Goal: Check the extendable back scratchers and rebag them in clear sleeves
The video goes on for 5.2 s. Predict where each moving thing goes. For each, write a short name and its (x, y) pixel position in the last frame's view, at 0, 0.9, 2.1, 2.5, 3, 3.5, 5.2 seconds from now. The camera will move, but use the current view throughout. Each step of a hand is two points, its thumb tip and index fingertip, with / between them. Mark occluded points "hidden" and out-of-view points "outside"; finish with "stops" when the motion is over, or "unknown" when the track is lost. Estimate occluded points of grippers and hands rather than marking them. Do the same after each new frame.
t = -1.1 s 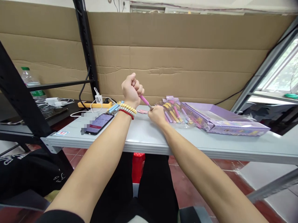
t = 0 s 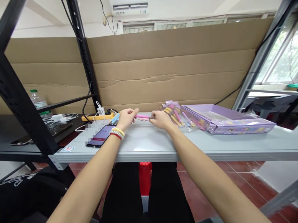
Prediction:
pink extendable back scratcher: (149, 117) (151, 118) (141, 116) (148, 106) (149, 116) (148, 116) (195, 84)
left hand: (139, 110)/(136, 116) (157, 128)/(152, 137) unknown
right hand: (151, 119)/(152, 120) (137, 89)/(149, 103) (149, 119)/(144, 126) (141, 114)/(144, 117) (145, 118)/(146, 120) (151, 108)/(153, 113) (186, 80)/(186, 88)

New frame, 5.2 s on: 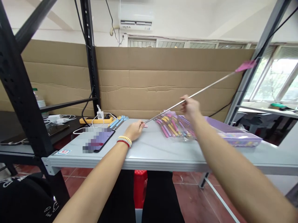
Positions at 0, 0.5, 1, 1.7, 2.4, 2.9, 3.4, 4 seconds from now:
pink extendable back scratcher: (192, 96) (188, 104) (176, 78) (145, 90) (146, 90) (146, 89) (145, 89) (126, 66)
left hand: (143, 123)/(143, 125) (143, 125)/(141, 125) (144, 127)/(146, 128) (149, 130)/(145, 126) stops
right hand: (184, 92)/(184, 100) (149, 114)/(150, 124) (142, 121)/(145, 119) (141, 123)/(142, 124) stops

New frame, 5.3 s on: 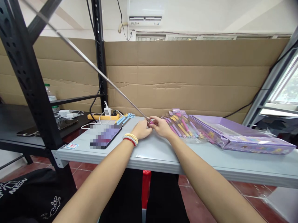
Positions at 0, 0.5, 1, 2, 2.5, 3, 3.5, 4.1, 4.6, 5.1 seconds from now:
pink extendable back scratcher: (93, 66) (171, 59) (215, 113) (192, 118) (153, 122) (151, 118) (154, 123) (159, 124) (160, 125) (155, 124)
left hand: (151, 128)/(152, 124) (150, 127)/(153, 123) (144, 119)/(145, 119) (144, 122)/(142, 124) (142, 126)/(141, 126) (145, 123)/(147, 121) (146, 127)/(149, 126) (152, 122)/(151, 127) (144, 130)/(144, 129) (138, 128)/(132, 127)
right hand: (150, 125)/(147, 120) (149, 124)/(147, 114) (175, 106)/(171, 107) (257, 98)/(259, 103) (159, 113)/(161, 117) (160, 116)/(164, 115) (150, 127)/(150, 121) (154, 118)/(157, 124) (158, 129)/(157, 124) (156, 127)/(153, 125)

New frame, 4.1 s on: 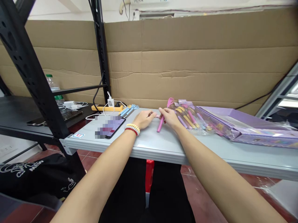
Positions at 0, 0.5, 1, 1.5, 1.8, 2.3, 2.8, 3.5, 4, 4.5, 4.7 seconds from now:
pink extendable back scratcher: (164, 115) (165, 117) (160, 116) (160, 111) (157, 113) (155, 114) (150, 112) (143, 107) (145, 107) stops
left hand: (156, 113)/(155, 118) (148, 121)/(148, 120) (142, 120)/(136, 118) (143, 120)/(138, 118) (143, 120)/(138, 119) (143, 120)/(138, 119) (155, 112)/(152, 121) (144, 103)/(145, 110) (147, 106)/(147, 111) stops
right hand: (158, 109)/(161, 115) (163, 120)/(161, 115) (160, 118)/(158, 116) (162, 116)/(161, 114) (159, 117)/(160, 116) (158, 117)/(159, 116) (151, 119)/(155, 119) (197, 107)/(197, 110) unknown

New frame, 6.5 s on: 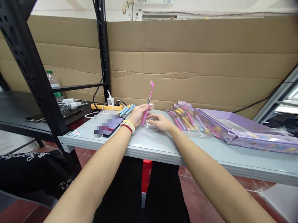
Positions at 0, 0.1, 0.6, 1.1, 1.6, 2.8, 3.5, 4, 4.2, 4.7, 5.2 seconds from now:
pink extendable back scratcher: (148, 104) (152, 105) (154, 111) (150, 117) (161, 106) (167, 104) (167, 106) (165, 106) (170, 103) stops
clear plastic sleeve: (151, 116) (151, 119) (150, 120) (145, 120) (140, 141) (147, 159) (147, 156) (146, 155) (138, 151) (141, 152) (138, 151)
left hand: (151, 104)/(152, 106) (154, 107)/(154, 109) (153, 107)/(152, 105) (143, 107)/(139, 100) (156, 122)/(156, 120) (154, 117)/(152, 115) (155, 119)/(150, 118) (155, 118)/(150, 112) (154, 121)/(151, 115) (154, 123)/(152, 117) (154, 124)/(154, 117)
right hand: (147, 123)/(146, 122) (146, 120)/(145, 120) (149, 118)/(148, 120) (150, 125)/(152, 126) (156, 110)/(157, 113) (161, 104)/(163, 110) (159, 104)/(163, 111) (156, 106)/(160, 111) (160, 104)/(163, 109) stops

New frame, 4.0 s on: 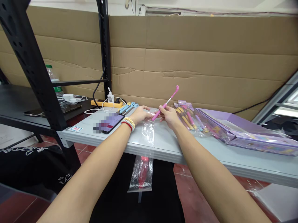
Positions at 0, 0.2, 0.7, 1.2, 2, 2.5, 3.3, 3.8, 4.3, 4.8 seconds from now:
pink extendable back scratcher: (165, 105) (170, 102) (171, 103) (169, 103) (162, 108) (164, 105) (183, 103) (182, 104) (166, 105) (168, 104)
clear plastic sleeve: (144, 152) (137, 148) (139, 149) (137, 148) (156, 125) (152, 108) (145, 114) (153, 112) (146, 163) (150, 149)
left hand: (154, 116)/(150, 110) (153, 119)/(151, 113) (154, 121)/(152, 115) (153, 122)/(153, 115) (137, 103)/(134, 101) (153, 108)/(151, 108) (150, 106)/(151, 103) (156, 119)/(161, 124) (157, 116)/(155, 114) (159, 123)/(157, 117)
right hand: (157, 104)/(160, 110) (160, 102)/(163, 108) (160, 102)/(164, 107) (160, 102)/(163, 108) (154, 109)/(161, 113) (152, 116)/(164, 115) (168, 109)/(178, 109) (166, 110)/(177, 110) (157, 118)/(166, 115) (155, 113)/(166, 113)

